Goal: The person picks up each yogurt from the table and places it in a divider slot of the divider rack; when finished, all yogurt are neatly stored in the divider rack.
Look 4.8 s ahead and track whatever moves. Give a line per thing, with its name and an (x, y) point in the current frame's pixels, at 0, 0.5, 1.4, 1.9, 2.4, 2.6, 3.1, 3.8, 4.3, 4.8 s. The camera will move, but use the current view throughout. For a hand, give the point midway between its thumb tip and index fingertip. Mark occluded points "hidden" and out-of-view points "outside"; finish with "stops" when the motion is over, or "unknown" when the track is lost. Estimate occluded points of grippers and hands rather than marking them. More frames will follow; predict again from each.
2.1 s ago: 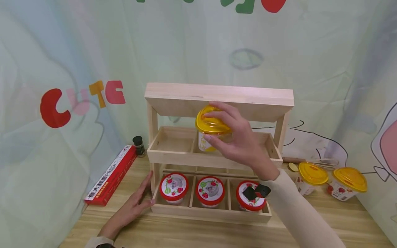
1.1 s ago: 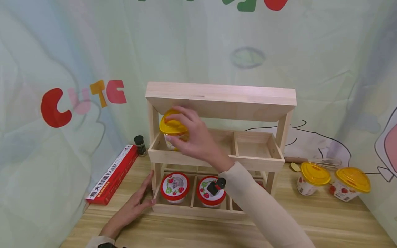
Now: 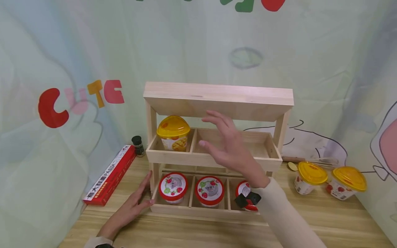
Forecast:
yellow-lidded strawberry yogurt cup: (310, 178) (310, 178) (310, 178) (310, 178) (309, 178) (309, 178) (310, 176) (319, 157) (318, 148) (314, 142)
right hand: (193, 132) (242, 136) (298, 152) (300, 161) (294, 169) (293, 169) (296, 168) (308, 149) (309, 141) (307, 135)

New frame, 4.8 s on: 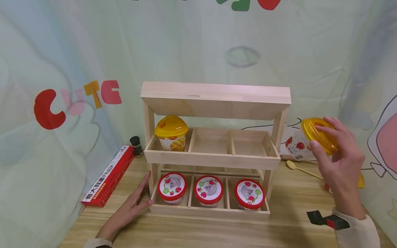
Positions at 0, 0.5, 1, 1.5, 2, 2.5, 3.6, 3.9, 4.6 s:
yellow-lidded strawberry yogurt cup: (312, 141) (297, 135) (280, 132) (255, 130) (231, 130) (220, 135) (217, 137) stops
right hand: (304, 134) (292, 130) (274, 128) (250, 127) (222, 127) (209, 134) (225, 133) (239, 135) (268, 139)

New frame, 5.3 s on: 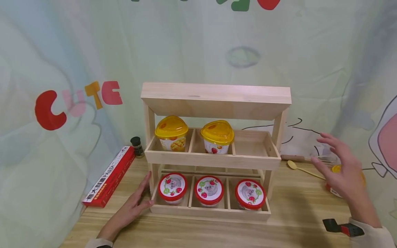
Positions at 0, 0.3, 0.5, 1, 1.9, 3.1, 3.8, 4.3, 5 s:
yellow-lidded strawberry yogurt cup: (345, 180) (345, 180) (345, 180) (345, 180) (345, 181) (348, 175) (345, 168) (341, 164) (329, 155)
right hand: (304, 148) (317, 153) (325, 156) (336, 164) (334, 169) (337, 166) (334, 161) (330, 158) (317, 149)

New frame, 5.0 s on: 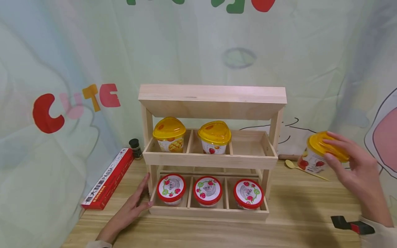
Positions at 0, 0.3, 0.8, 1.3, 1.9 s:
yellow-lidded strawberry yogurt cup: (323, 153) (316, 147) (301, 138) (282, 133) (261, 138)
right hand: (313, 147) (308, 143) (296, 134) (275, 132) (251, 137)

